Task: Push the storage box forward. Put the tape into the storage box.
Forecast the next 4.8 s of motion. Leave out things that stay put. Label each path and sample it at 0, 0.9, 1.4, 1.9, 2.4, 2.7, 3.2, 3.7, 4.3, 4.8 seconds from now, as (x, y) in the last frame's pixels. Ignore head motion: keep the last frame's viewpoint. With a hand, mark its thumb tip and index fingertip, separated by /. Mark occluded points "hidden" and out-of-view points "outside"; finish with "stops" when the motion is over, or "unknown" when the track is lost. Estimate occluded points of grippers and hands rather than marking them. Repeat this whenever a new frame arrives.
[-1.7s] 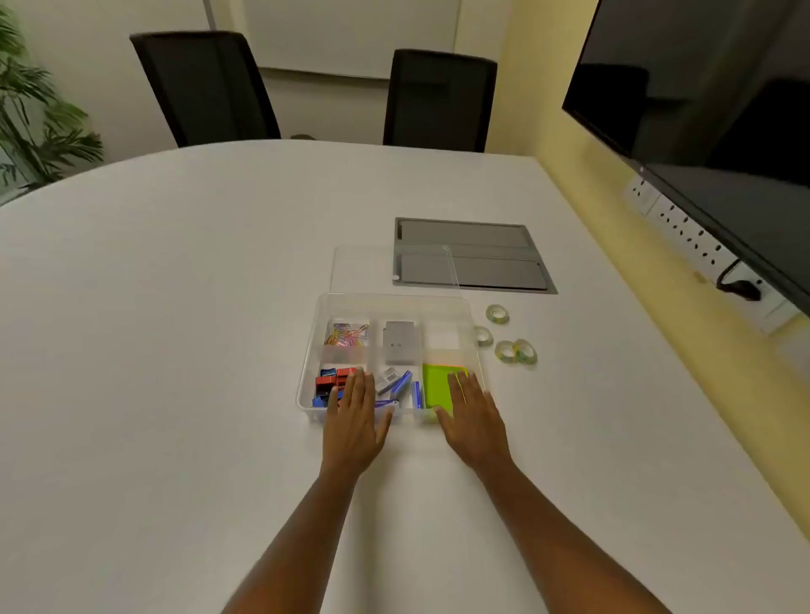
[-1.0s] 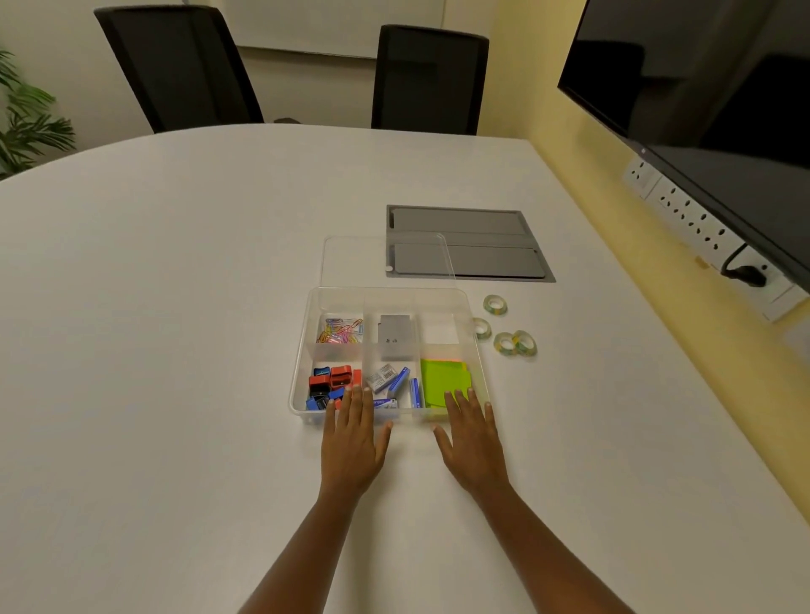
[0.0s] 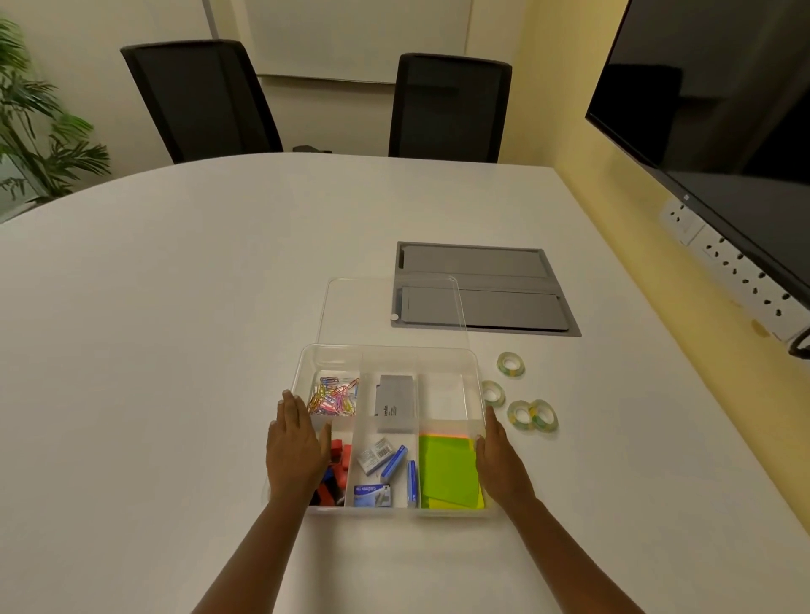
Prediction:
small clear tape roll: (543, 415) (542, 410) (503, 380) (437, 413) stops
small clear tape roll: (521, 414) (521, 414) (521, 414) (521, 414) (519, 412) (521, 417) (459, 408) (455, 421) stops
small clear tape roll: (492, 394) (492, 394) (492, 394) (492, 394) (492, 394) (492, 394) (494, 393) (495, 392) (477, 367) (445, 389)
left hand: (326, 422)/(294, 395) (387, 418)/(362, 386) (388, 416)/(368, 385) (388, 417)/(369, 390) (388, 417)/(371, 391) (387, 414)/(372, 393) (389, 417)/(373, 395) (388, 417)/(374, 395) (389, 414)/(373, 393) (391, 416)/(373, 388)
right hand: (480, 435)/(490, 403) (535, 431)/(539, 414) (505, 396)/(506, 387) (443, 412)/(443, 409) (517, 420)/(523, 405) (518, 426)/(526, 423) (457, 405)/(464, 401) (501, 402)/(495, 386) (479, 380)/(483, 375) (465, 391)/(456, 387)

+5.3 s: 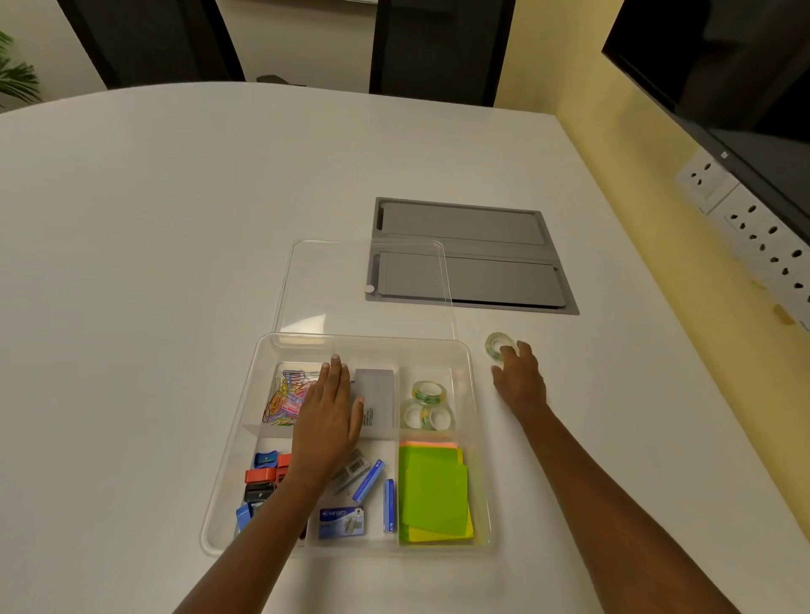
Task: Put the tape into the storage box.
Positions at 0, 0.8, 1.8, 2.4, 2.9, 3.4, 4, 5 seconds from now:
small clear tape roll: (437, 418) (437, 418) (433, 415) (438, 404) (417, 371) (415, 370) (414, 369) (433, 367)
small clear tape roll: (500, 346) (425, 376) (419, 379) (419, 379) (419, 379) (419, 379) (415, 378) (432, 375)
right hand: (496, 366)/(506, 350) (432, 386)/(428, 372) (438, 402)/(436, 392) (446, 398)/(442, 392) (448, 387)/(440, 384) (455, 403)/(436, 397) (433, 389)/(419, 364) (441, 379)/(437, 367)

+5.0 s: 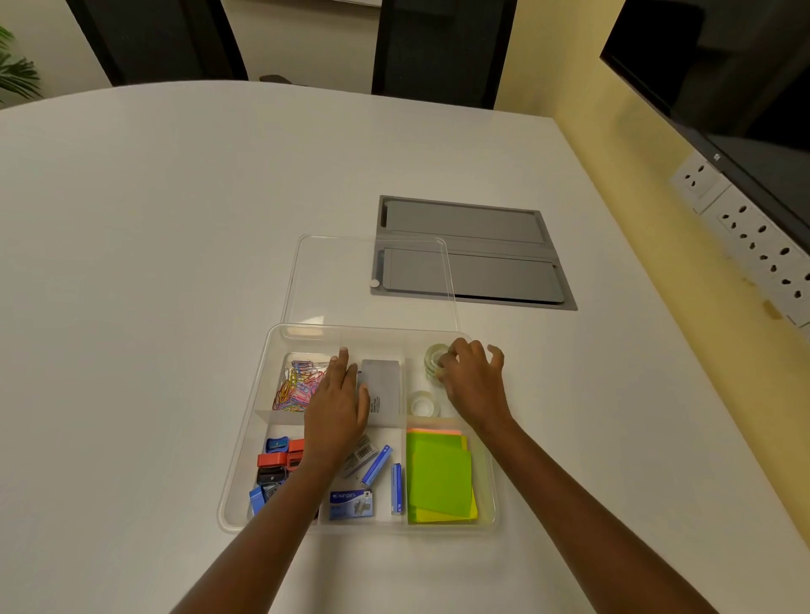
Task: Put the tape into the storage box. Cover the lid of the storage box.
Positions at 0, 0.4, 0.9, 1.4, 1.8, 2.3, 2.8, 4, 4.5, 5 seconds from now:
left hand: (364, 384)/(355, 359) (363, 385)/(354, 360) (362, 384)/(354, 361) (362, 385)/(354, 361) (361, 385)/(353, 364) (361, 387)/(354, 366) (361, 386)/(354, 366) (361, 384)/(355, 362) (314, 308)/(300, 290) (285, 286)/(295, 301)
right hand: (446, 369)/(442, 358) (437, 400)/(421, 394) (439, 390)/(427, 384) (429, 364)/(420, 352) (444, 366)/(433, 346) (434, 373)/(432, 337) (432, 384)/(438, 381) (433, 344)/(440, 337) (451, 314)/(458, 306) (464, 316)/(461, 309)

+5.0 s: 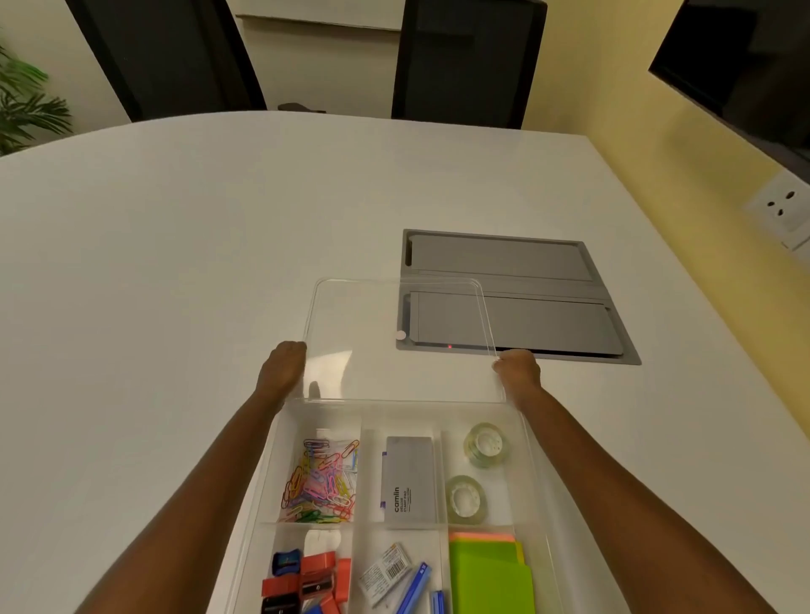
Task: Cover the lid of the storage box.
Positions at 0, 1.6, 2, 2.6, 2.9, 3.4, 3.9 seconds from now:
clear plastic lid: (400, 339) hidden (417, 477) (399, 540) (402, 547) (403, 553) (400, 573)

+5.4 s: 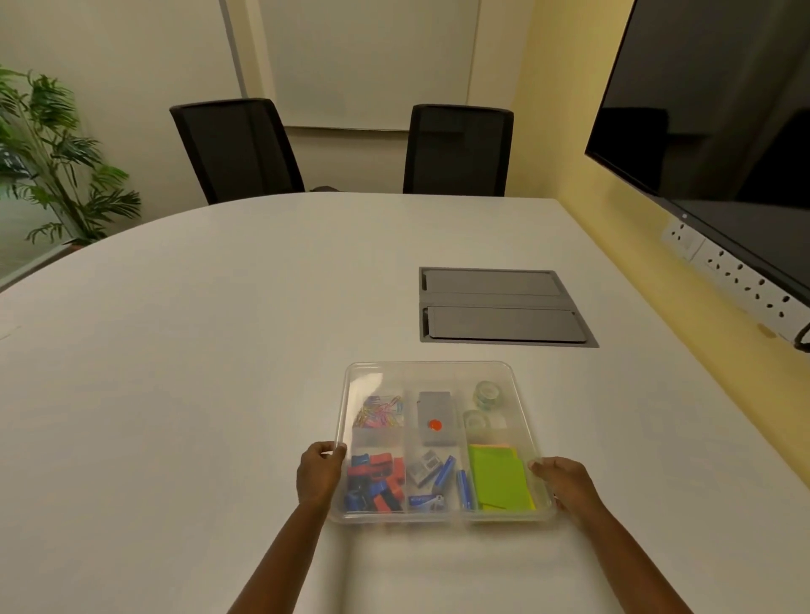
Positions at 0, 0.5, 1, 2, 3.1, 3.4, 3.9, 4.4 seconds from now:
clear compartment storage box: (437, 444) (437, 444) (437, 444) (436, 439) (438, 408) (439, 386) stops
clear plastic lid: (437, 436) (437, 437) (435, 434) (436, 431) (438, 400) (439, 379) stops
left hand: (339, 446)/(334, 448) (353, 365)/(352, 372) (357, 359)/(359, 370) (351, 404)/(344, 399) (432, 476)/(417, 415) (431, 445)/(416, 391) (431, 441)/(415, 390) (440, 419)/(410, 384)
right hand: (531, 468)/(532, 474) (513, 378)/(508, 391) (505, 366)/(506, 386) (520, 424)/(524, 416) (451, 472)/(454, 420) (451, 444)/(455, 398) (448, 443)/(457, 398) (452, 421)/(470, 389)

